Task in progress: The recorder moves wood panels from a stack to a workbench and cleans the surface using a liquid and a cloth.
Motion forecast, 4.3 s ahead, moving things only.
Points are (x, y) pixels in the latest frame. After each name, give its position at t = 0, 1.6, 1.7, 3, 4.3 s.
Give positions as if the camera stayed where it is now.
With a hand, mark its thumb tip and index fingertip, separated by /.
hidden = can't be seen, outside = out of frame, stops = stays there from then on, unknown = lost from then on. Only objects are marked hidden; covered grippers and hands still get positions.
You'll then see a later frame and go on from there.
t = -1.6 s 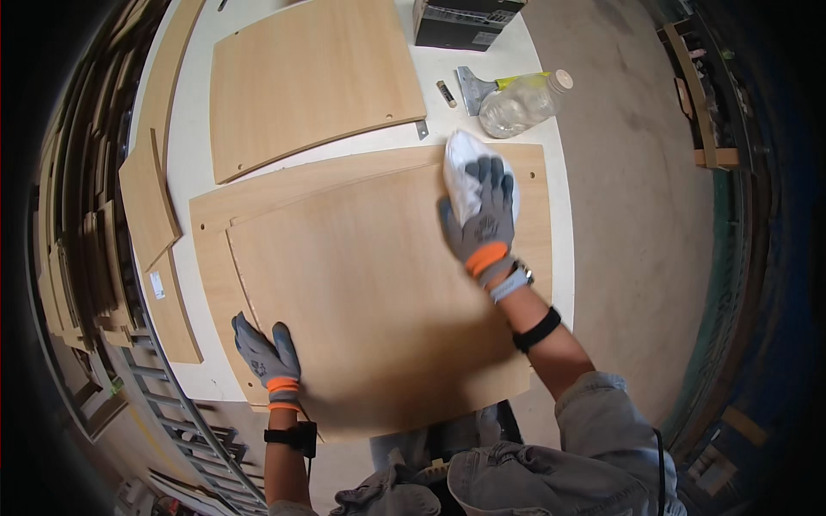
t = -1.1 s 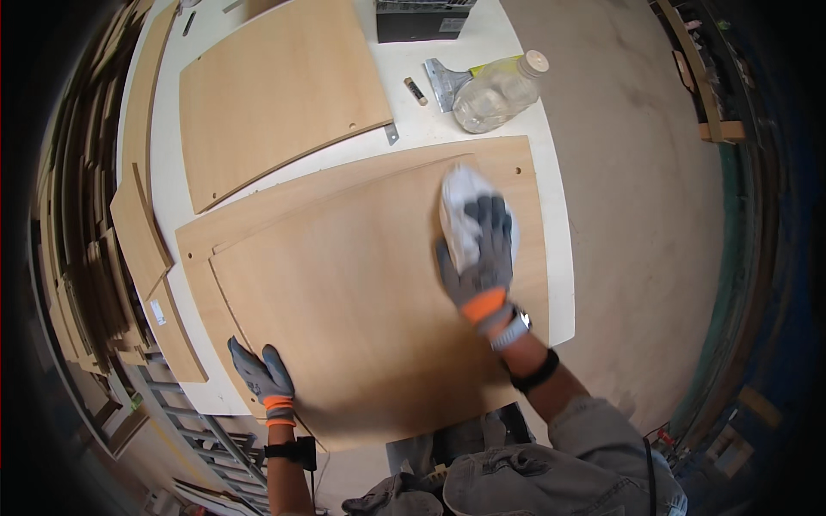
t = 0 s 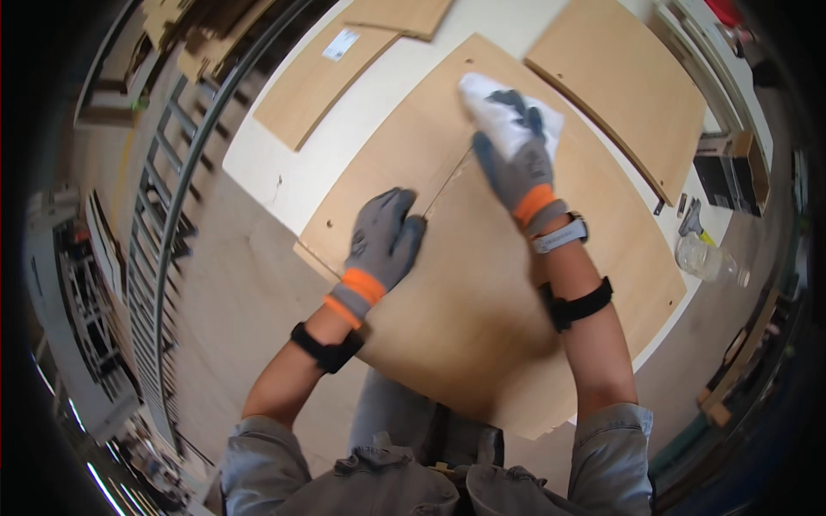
white cleaning cloth: (511, 117) (482, 385) (486, 387) (538, 412) (648, 265)
left hand: (409, 224)/(398, 197) (356, 310)/(376, 311) (353, 308)/(375, 309) (336, 297)/(354, 299) (508, 333)/(521, 282)
right hand: (484, 137)/(495, 101) (453, 414)/(454, 381) (454, 412)/(457, 381) (499, 404)/(530, 395) (615, 247)/(643, 242)

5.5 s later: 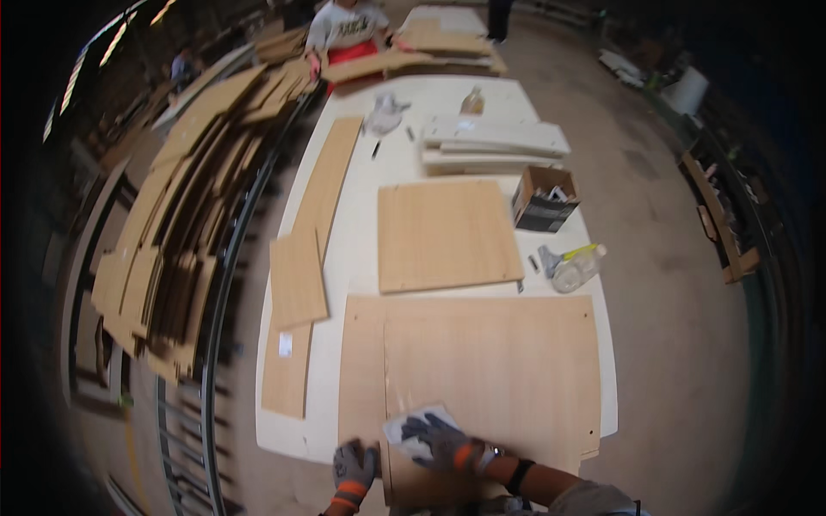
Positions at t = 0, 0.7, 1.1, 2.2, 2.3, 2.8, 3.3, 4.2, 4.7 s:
white cleaning cloth: (419, 430) (523, 410) (526, 443) (536, 434) (531, 434) (534, 435) (532, 432) (485, 443) (624, 413)
left hand: (377, 452)/(357, 443) (384, 444)/(370, 445) (382, 430)/(366, 433) (404, 430)/(365, 425) (401, 432)/(364, 429) (407, 435)/(369, 432) (403, 433)/(364, 432) (389, 426)/(370, 422) (382, 459)/(365, 463)
right hand: (416, 455)/(405, 432) (495, 428)/(513, 402) (504, 462)/(516, 437) (510, 457)/(524, 430) (508, 456)/(521, 429) (512, 455)/(526, 427) (510, 455)/(522, 428) (471, 462)/(477, 437) (618, 421)/(613, 406)

